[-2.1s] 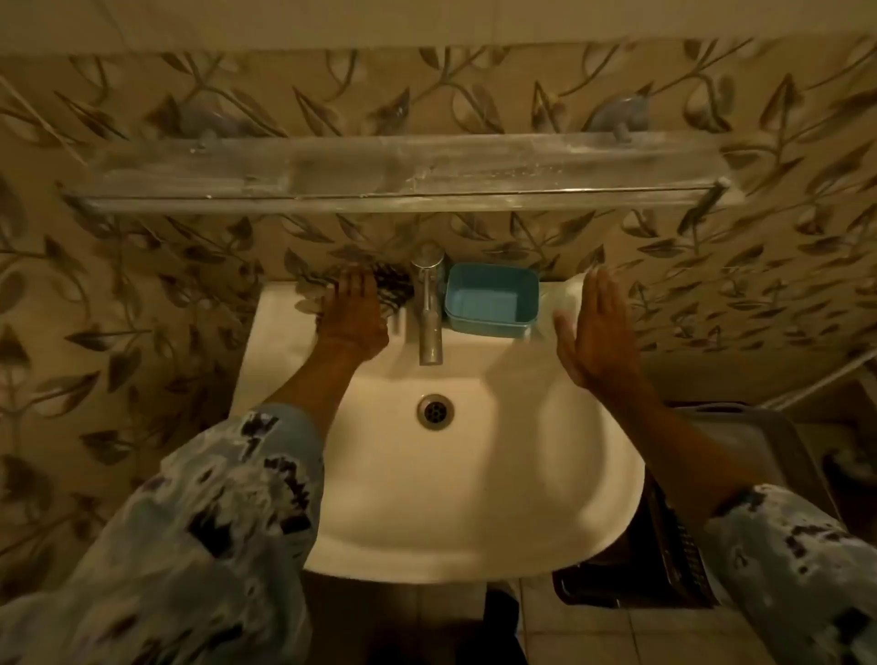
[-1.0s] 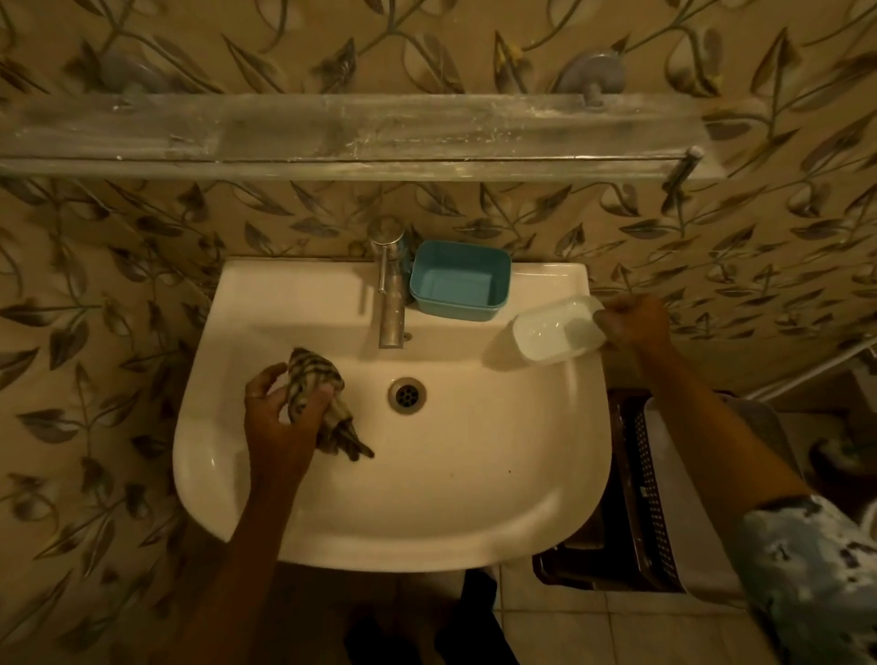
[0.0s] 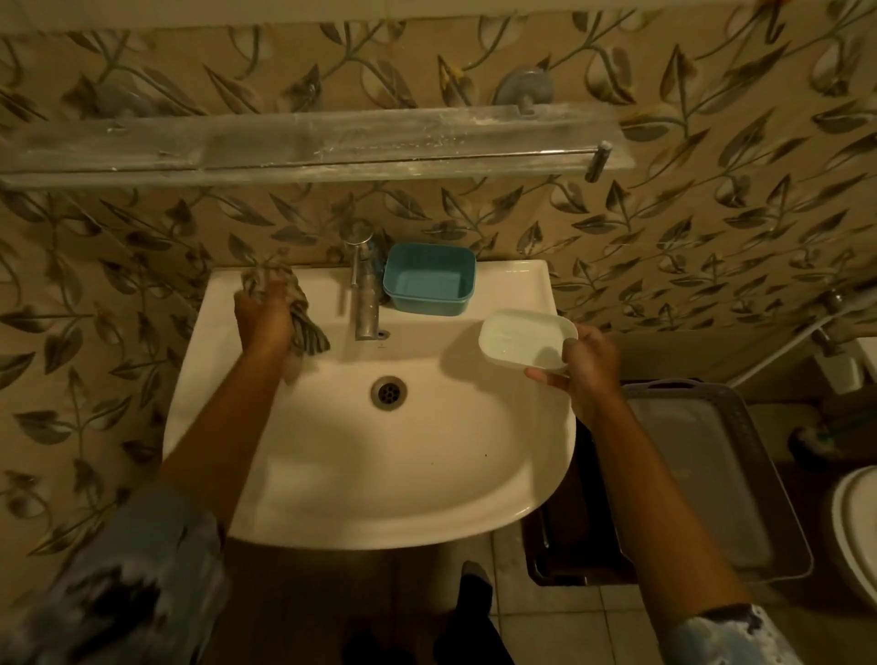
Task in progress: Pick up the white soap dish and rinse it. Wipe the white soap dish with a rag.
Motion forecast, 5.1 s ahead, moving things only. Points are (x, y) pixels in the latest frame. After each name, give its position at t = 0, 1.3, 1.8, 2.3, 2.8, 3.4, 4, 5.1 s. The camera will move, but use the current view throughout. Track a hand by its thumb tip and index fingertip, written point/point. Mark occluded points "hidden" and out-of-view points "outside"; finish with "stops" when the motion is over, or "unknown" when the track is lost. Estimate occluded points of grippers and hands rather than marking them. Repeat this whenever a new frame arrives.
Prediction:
white soap dish: (528, 340) (448, 327) (441, 303) (434, 288) (428, 286) (427, 322) (435, 353) (468, 367)
checkered rag: (284, 307) (293, 283) (293, 283) (293, 283) (293, 283) (293, 283) (293, 283) (277, 278)
left hand: (274, 276)/(260, 284) (371, 327)/(381, 302) (371, 316)/(380, 283) (364, 307)/(374, 269) (355, 315)/(361, 273) (365, 347)/(367, 310) (375, 358)/(382, 323) (248, 263)/(246, 262)
right hand: (559, 349)/(558, 327) (479, 334)/(479, 293) (471, 317)/(463, 265) (468, 309)/(462, 255) (460, 309)/(446, 260) (452, 346)/(437, 309) (445, 354)/(454, 338) (495, 352)/(459, 355)

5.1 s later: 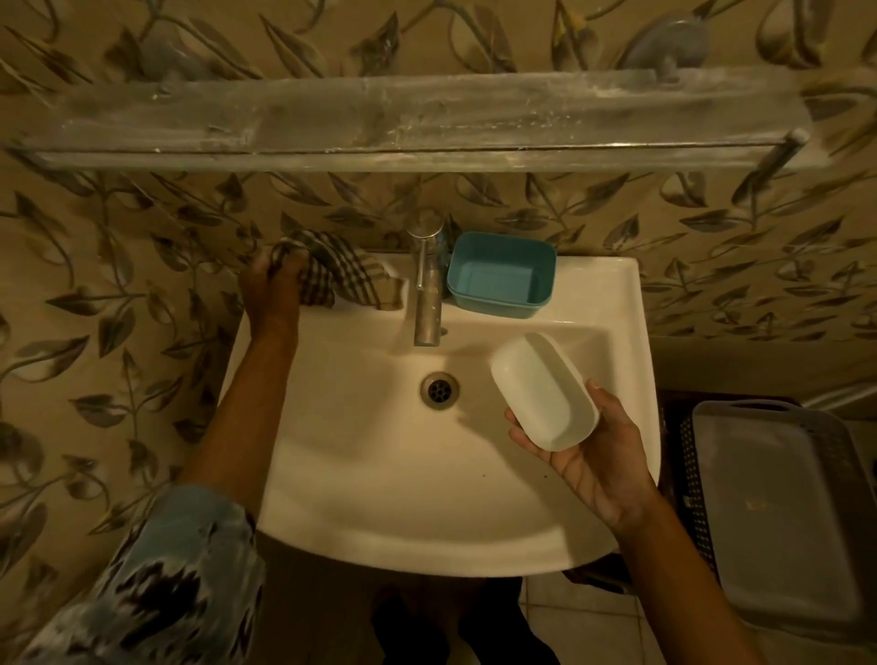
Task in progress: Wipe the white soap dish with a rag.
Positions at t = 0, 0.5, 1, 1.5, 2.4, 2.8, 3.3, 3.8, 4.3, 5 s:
white soap dish: (544, 391) (534, 393) (528, 422) (525, 446) (530, 414) (514, 432) (516, 436) (539, 404) (549, 391) (541, 362)
checkered rag: (333, 271) (308, 344) (486, 398) (490, 415) (542, 504) (506, 465) (510, 461) (532, 498) (524, 424) (528, 408)
left hand: (302, 250)/(300, 250) (257, 303)/(280, 284) (498, 406)/(502, 367) (502, 459)/(512, 416) (536, 480)/(569, 475) (481, 494)/(515, 470) (482, 483)/(510, 449) (535, 457)/(560, 437) (523, 348)/(551, 350) (491, 427)/(519, 406)
right hand: (579, 379)/(534, 375) (571, 391)/(504, 370) (539, 384)/(489, 387) (546, 403)/(497, 413) (554, 386)/(517, 377) (534, 405)/(503, 394) (534, 405)/(507, 395) (568, 398)/(545, 365) (556, 387)/(535, 345) (577, 350)/(557, 316)

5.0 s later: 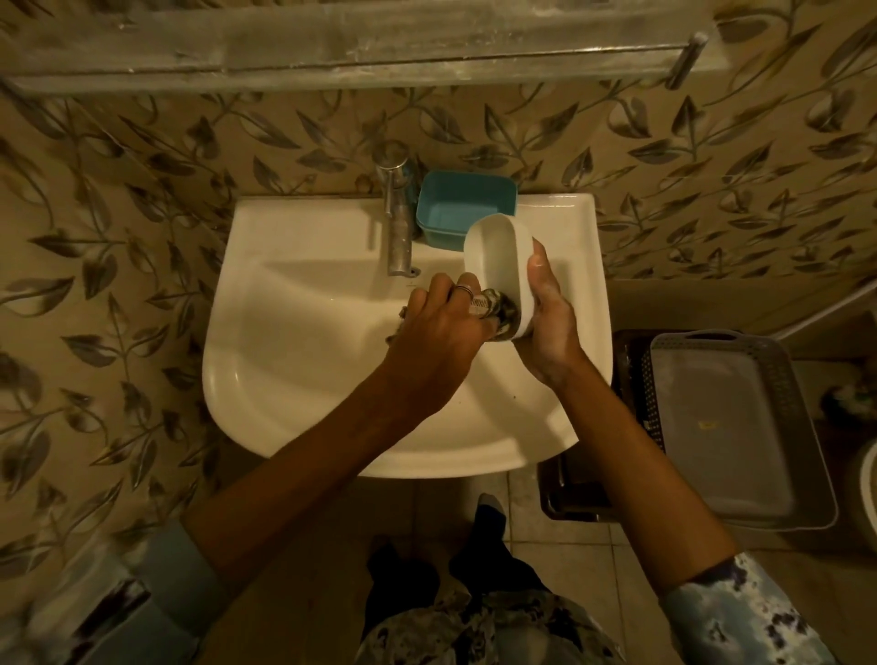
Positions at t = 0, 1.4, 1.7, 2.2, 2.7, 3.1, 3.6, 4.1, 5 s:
white soap dish: (499, 274) (524, 288) (520, 301) (498, 314) (515, 325) (502, 374) (492, 330) (468, 329) (493, 346)
checkered rag: (486, 308) (487, 348) (462, 327) (489, 344) (503, 374) (474, 333) (474, 360) (422, 346) (455, 381)
left hand: (457, 336)/(482, 317) (481, 320)/(496, 288) (463, 322)/(468, 317) (508, 360)/(490, 305) (505, 397)/(496, 350) (467, 336)/(448, 292) (471, 368)/(463, 320) (415, 348)/(402, 304) (443, 366)/(420, 332)
right hand: (529, 259)/(512, 232) (547, 260)/(510, 264) (527, 270)/(508, 264) (508, 293)/(487, 290) (541, 292)/(535, 285) (507, 312)/(498, 291) (498, 294)/(492, 272) (493, 325)/(490, 302) (509, 311)/(508, 306)

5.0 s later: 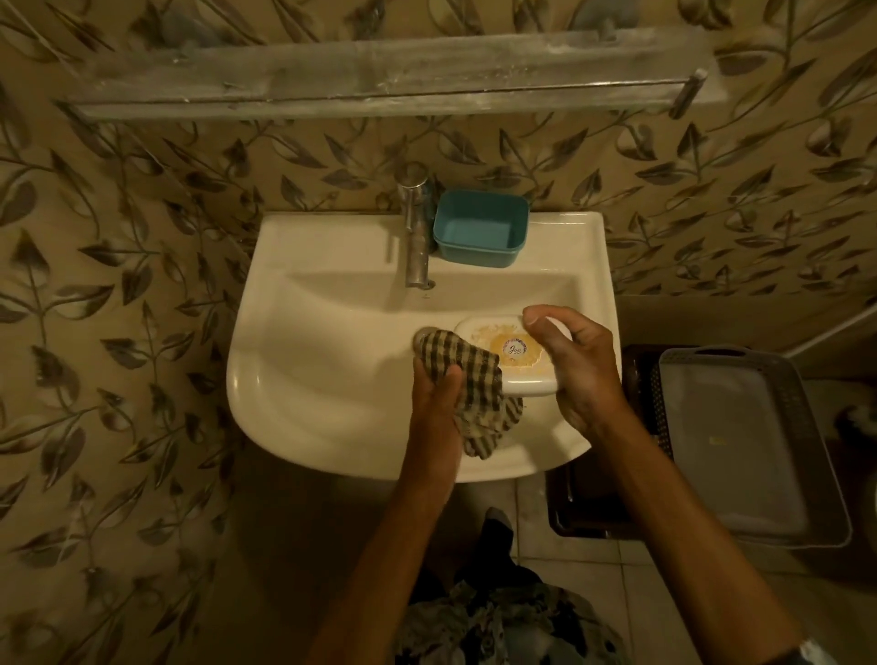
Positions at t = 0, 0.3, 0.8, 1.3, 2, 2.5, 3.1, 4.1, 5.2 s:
white soap dish: (507, 354) (522, 348) (518, 355) (507, 373) (522, 388) (536, 368) (524, 417) (540, 390) (520, 244)
checkered rag: (470, 387) (475, 377) (471, 375) (469, 381) (492, 400) (502, 410) (469, 388) (490, 366) (518, 317)
left hand: (460, 371)/(437, 339) (466, 354)/(442, 325) (459, 355)/(446, 329) (463, 363)/(445, 337) (479, 382)/(452, 350) (493, 398)/(486, 363) (470, 365)/(462, 338) (492, 344)/(478, 315) (517, 341)/(526, 302)
right hand: (523, 321)/(521, 315) (520, 300)/(522, 294) (528, 286)/(516, 281) (496, 315)/(479, 306) (522, 326)/(501, 328) (545, 303)/(538, 307) (542, 309)/(508, 322) (551, 306)/(523, 329) (557, 208)/(509, 215)

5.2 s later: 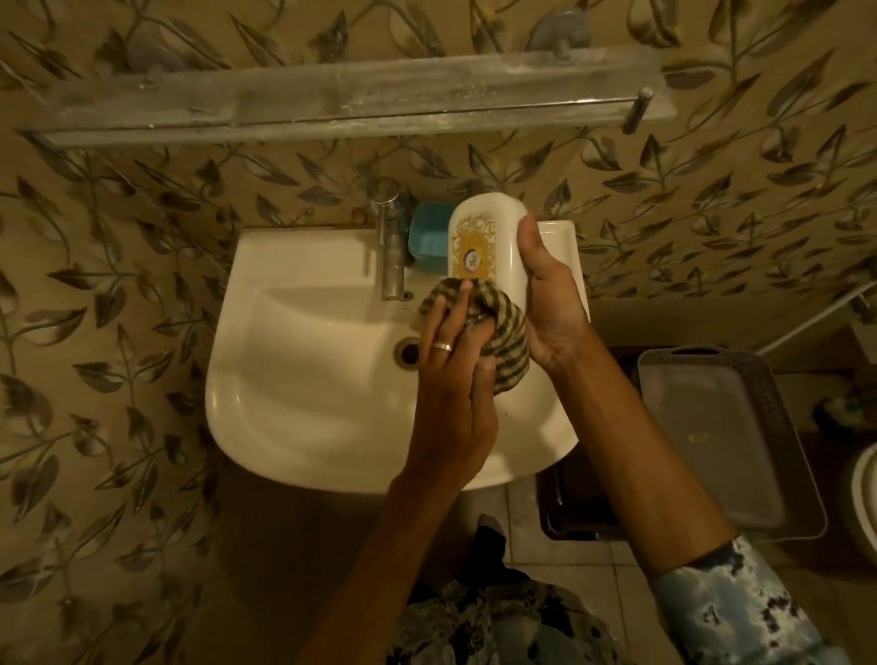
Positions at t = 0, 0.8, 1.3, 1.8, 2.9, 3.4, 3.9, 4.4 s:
white soap dish: (488, 256) (513, 231) (513, 227) hidden (500, 281) (493, 306) (498, 316) (504, 294)
checkered rag: (486, 329) (518, 289) (484, 263) (512, 253) (452, 291) (487, 277) (489, 285) (469, 369)
left hand: (486, 352)/(493, 314) (512, 305)/(502, 244) (466, 283)/(466, 221) (496, 255)/(501, 188) (447, 276)/(444, 227) (474, 291)/(501, 250) (465, 314)/(504, 261) (476, 334)/(512, 321)
right hand: (520, 222)/(477, 229) (555, 212)/(481, 222) (559, 203)/(486, 192) (515, 258)/(478, 235) (544, 256)/(514, 252) (522, 278)/(477, 266) (524, 278)/(494, 273) (530, 259)/(518, 242)

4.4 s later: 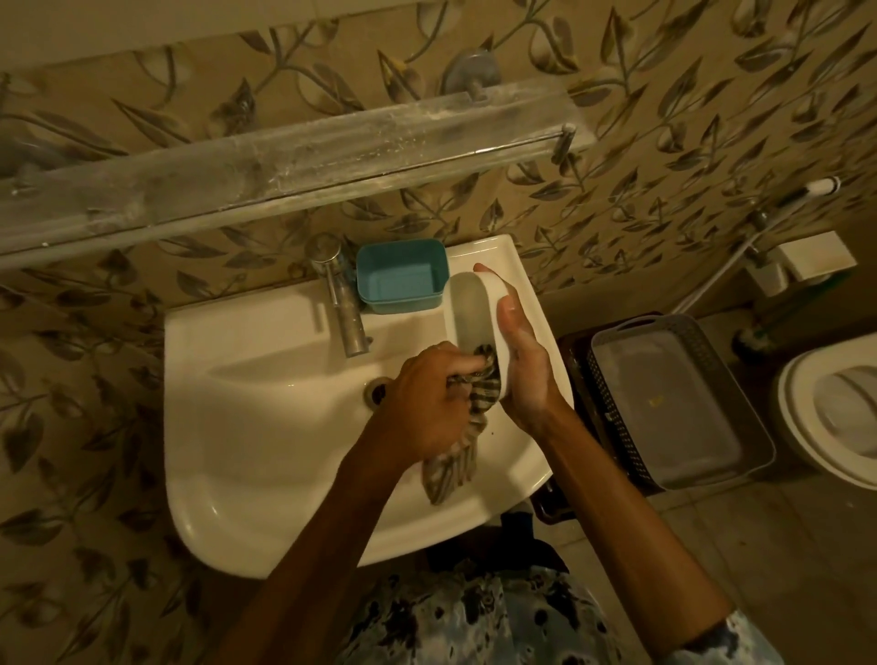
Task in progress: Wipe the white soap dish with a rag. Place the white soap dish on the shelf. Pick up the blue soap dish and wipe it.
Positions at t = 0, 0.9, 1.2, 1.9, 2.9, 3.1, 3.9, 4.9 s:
white soap dish: (478, 335) (480, 350) (454, 349) (207, 215) (186, 170) stops
checkered rag: (463, 418) (235, 271) (261, 297) (261, 297) (261, 297) (261, 297) (279, 304) (424, 289)
blue soap dish: (401, 276) (401, 276) (401, 276) (401, 276) (401, 276) (401, 276) (428, 286) (478, 332)
left hand: (461, 381)/(492, 358) (235, 281)/(235, 261) (309, 337)/(314, 302) (130, 260)/(77, 209) (88, 194)/(69, 149) (140, 287)/(155, 277) (299, 299)/(288, 290) (440, 313)/(444, 294)
right hand: (497, 299)/(477, 279) (501, 319)/(485, 295) (477, 321)/(473, 283) (267, 249)/(295, 163) (243, 171)/(255, 111) (363, 263)/(362, 252) (433, 305)/(436, 297) (490, 326)/(474, 334)

